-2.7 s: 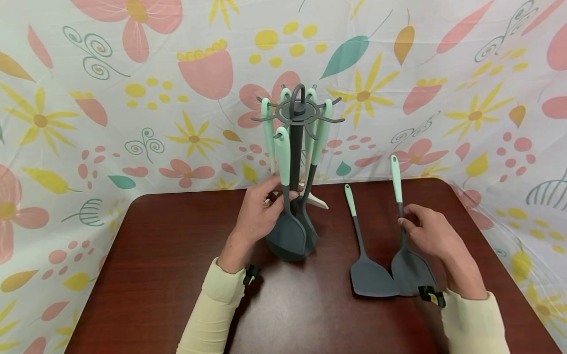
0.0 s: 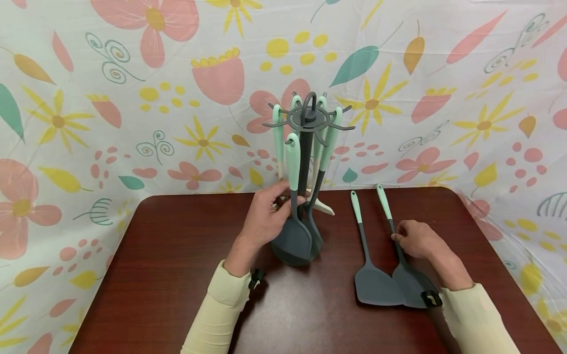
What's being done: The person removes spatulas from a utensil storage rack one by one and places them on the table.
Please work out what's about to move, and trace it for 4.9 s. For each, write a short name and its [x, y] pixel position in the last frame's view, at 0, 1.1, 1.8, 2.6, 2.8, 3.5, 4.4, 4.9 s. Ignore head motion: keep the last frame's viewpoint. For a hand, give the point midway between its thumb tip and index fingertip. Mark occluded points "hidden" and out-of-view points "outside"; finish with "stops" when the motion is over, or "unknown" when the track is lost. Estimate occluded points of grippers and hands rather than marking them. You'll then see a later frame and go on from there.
right hand: [405, 238] [406, 246] [406, 243] [400, 232] [398, 226] [397, 213] [386, 209] [380, 208]

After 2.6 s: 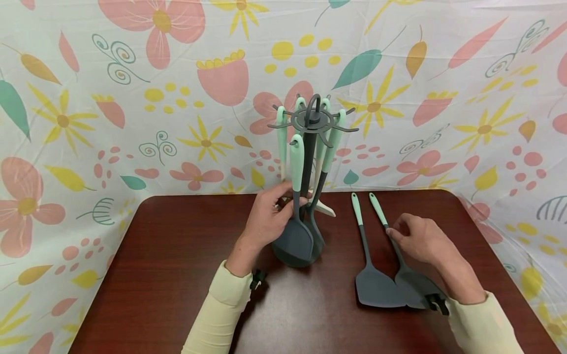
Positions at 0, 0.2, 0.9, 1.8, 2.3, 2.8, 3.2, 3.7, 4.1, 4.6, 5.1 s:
right hand: [400, 234] [399, 228] [398, 215] [387, 211] [382, 209] [371, 206] [366, 207] [347, 208] [324, 209] [308, 210] [306, 209]

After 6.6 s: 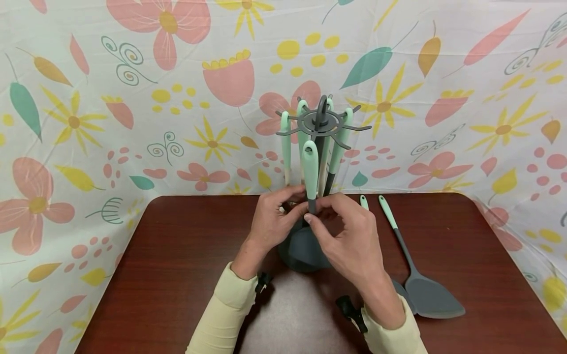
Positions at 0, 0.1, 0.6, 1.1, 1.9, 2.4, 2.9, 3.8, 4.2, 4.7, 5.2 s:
gray spatula with mint handle: [313, 209] [312, 210] [309, 212] [312, 215] [316, 214] [319, 215] [343, 214] [390, 213] [406, 215] [421, 215] [431, 213]
right hand: [319, 213] [318, 214] [315, 216] [317, 219] [320, 219] [324, 220] [347, 224] [393, 222] [408, 223] [423, 223] [435, 220]

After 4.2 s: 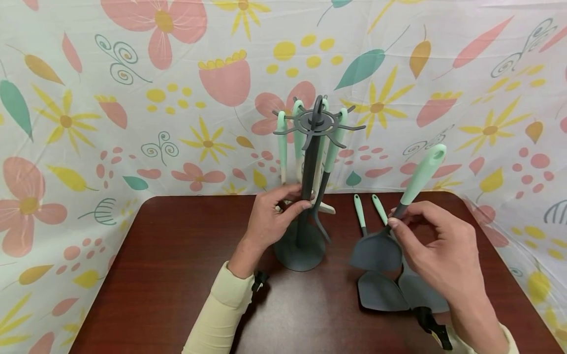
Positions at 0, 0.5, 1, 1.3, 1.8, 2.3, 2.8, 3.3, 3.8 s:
gray spatula with mint handle: [399, 212] [413, 213] [422, 211] [427, 211] [439, 217] [448, 225] [451, 232] [440, 242] [433, 247]
right hand: [401, 220] [415, 220] [426, 217] [432, 215] [445, 218] [454, 221] [455, 225] [446, 236] [438, 242]

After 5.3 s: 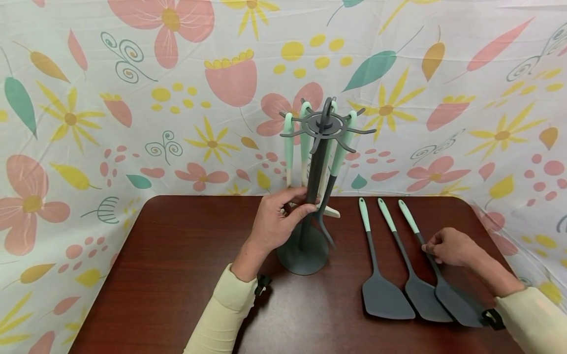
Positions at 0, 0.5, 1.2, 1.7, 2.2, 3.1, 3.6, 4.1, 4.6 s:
right hand: [439, 253] [440, 254] [441, 255] [438, 238] [435, 216] [422, 205] [409, 199] [390, 198] [371, 197]

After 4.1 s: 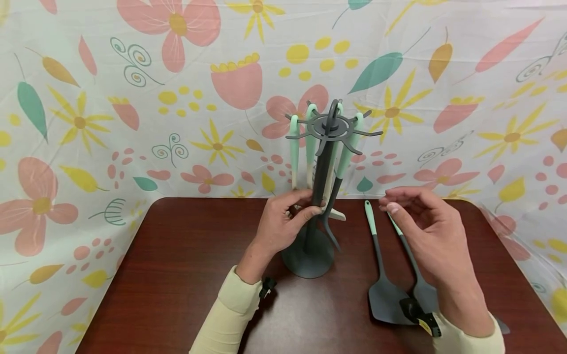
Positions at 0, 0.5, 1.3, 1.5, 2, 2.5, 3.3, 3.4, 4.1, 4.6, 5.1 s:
gray turner with mint handle: [335, 189] [335, 189] [335, 189] [335, 189] [334, 189] [336, 190] [342, 187] [342, 187] [349, 185] [357, 186] [357, 189]
right hand: [397, 200] [377, 199] [352, 195] [348, 193] [339, 197] [341, 200] [347, 197] [347, 197] [353, 194] [358, 196] [360, 200]

